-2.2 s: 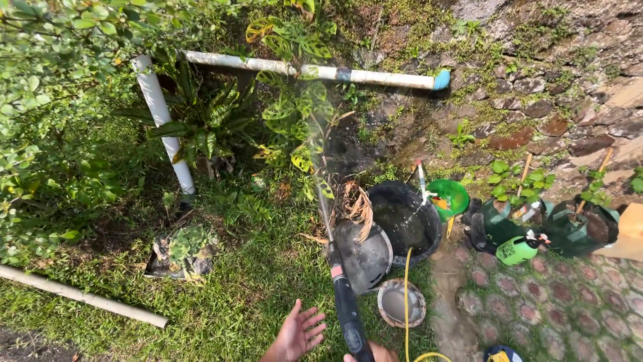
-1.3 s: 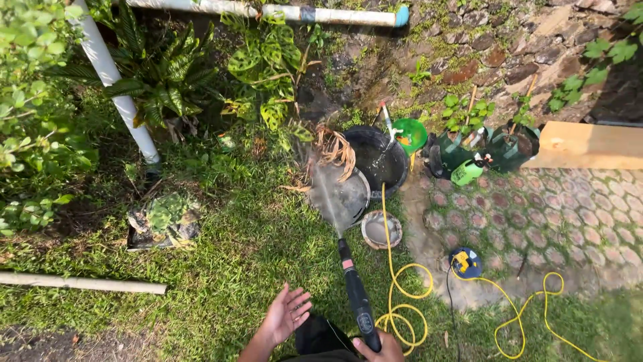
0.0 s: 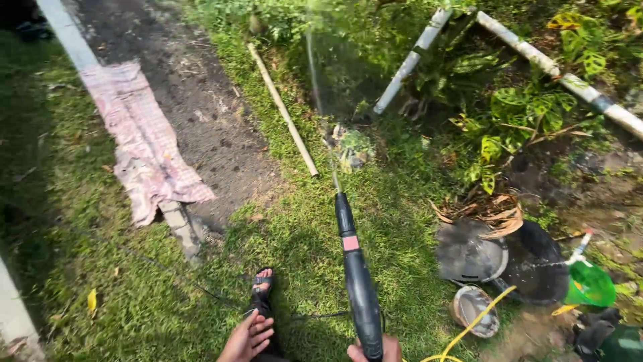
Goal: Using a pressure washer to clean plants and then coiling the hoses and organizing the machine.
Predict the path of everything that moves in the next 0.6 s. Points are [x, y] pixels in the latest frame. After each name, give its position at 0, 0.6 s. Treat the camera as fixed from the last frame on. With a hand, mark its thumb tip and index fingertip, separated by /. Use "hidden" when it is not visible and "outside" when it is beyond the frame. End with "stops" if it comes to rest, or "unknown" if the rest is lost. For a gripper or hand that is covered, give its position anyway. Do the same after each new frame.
black spray gun with red trigger: [360, 287] [345, 242]
left hand: [255, 310]/[264, 319] outside
right hand: [354, 349]/[362, 346] [330, 295]/[336, 289]

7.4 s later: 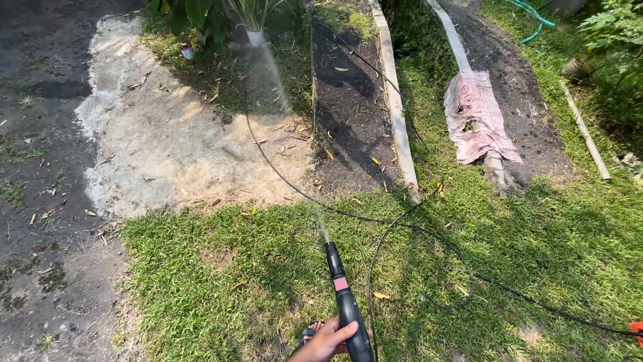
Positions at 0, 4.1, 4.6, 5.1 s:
black spray gun with red trigger: [349, 312] hidden hidden outside

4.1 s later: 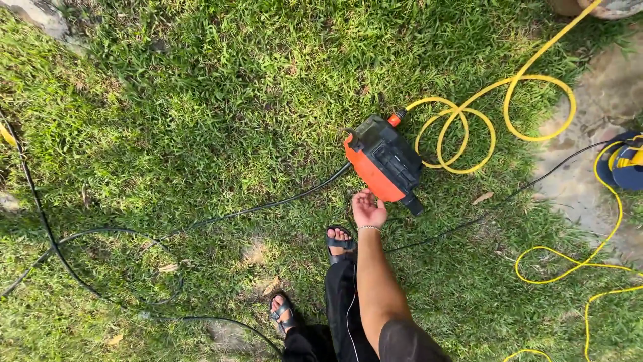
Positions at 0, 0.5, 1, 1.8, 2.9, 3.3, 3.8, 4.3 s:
black high-pressure hose: [151, 236] [151, 236] [151, 236] outside outside outside outside outside
right hand: [381, 197]/[375, 190] [306, 274]/[305, 268] outside outside outside outside outside outside

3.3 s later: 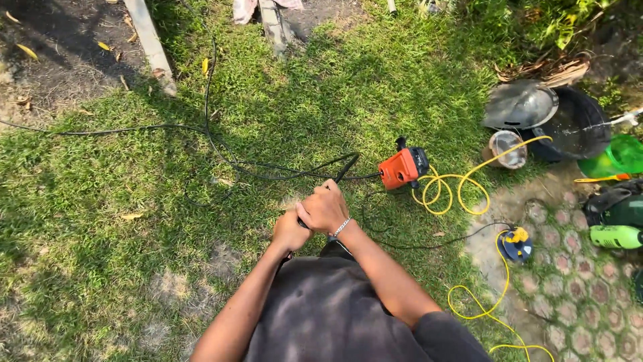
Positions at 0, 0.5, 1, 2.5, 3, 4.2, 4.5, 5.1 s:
black spray gun with red trigger: [297, 225] [284, 222] [242, 257] [64, 303] [197, 348] [157, 246] stops
black high-pressure hose: [347, 164] [345, 168] [328, 178] [372, 221] [340, 230] [312, 179] [274, 127] [218, 220]
left hand: [311, 228]/[305, 216] [300, 205]/[300, 194] [287, 223]/[282, 211] [122, 250]/[120, 236] [202, 300]/[200, 285] [300, 242]/[297, 241] [219, 217]/[231, 237] [123, 228]/[134, 227]
right hand: [296, 205]/[310, 211] [295, 178]/[310, 189] [281, 191]/[296, 201] [369, 156]/[381, 157] [349, 219]/[355, 216] [336, 64]/[318, 85] [385, 56]/[378, 62] [287, 216]/[291, 224]

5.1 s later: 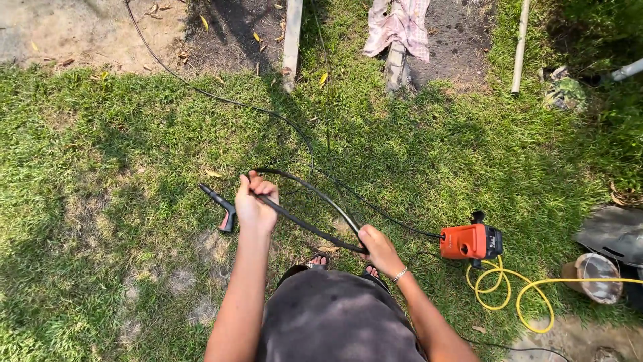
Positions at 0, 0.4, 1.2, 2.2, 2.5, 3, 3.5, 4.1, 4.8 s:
black high-pressure hose: [306, 206] [345, 209] [352, 210] [243, 278] [329, 333] [331, 235] [318, 213] [314, 273] [305, 294]
left hand: [237, 178]/[247, 180] [351, 230]/[341, 190] [340, 218]/[369, 230] outside outside [250, 251]/[265, 254] [318, 260]/[331, 266] [351, 295]/[351, 293] [291, 272]/[316, 280]
right hand: [362, 231]/[360, 240] [358, 216]/[367, 219] [356, 243]/[375, 226] [397, 155]/[404, 152] [386, 177]/[391, 180] [363, 255]/[330, 237] [334, 253]/[334, 252] [335, 321]/[322, 290] [344, 331]/[349, 320]

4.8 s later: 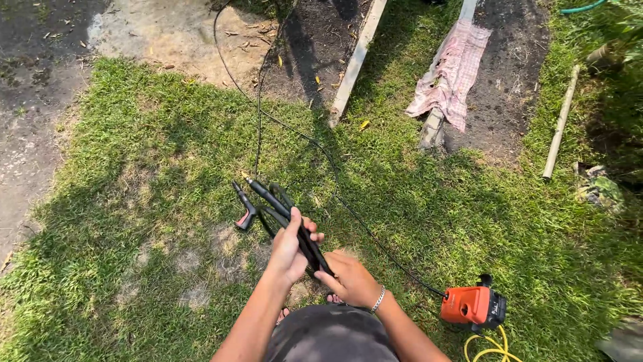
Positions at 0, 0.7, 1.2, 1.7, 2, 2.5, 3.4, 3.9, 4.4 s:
black high-pressure hose: [296, 233] [342, 316] [364, 258] [316, 260] [307, 237] [297, 252] [308, 228] [322, 250] [280, 260]
right hand: [318, 277]/[326, 272] [427, 262]/[434, 263] [457, 145]/[454, 141] [348, 135]/[326, 122] [306, 238]/[288, 224] [297, 259]/[294, 224] [352, 226]/[357, 222] [417, 126]/[410, 132] [339, 186]/[348, 168]

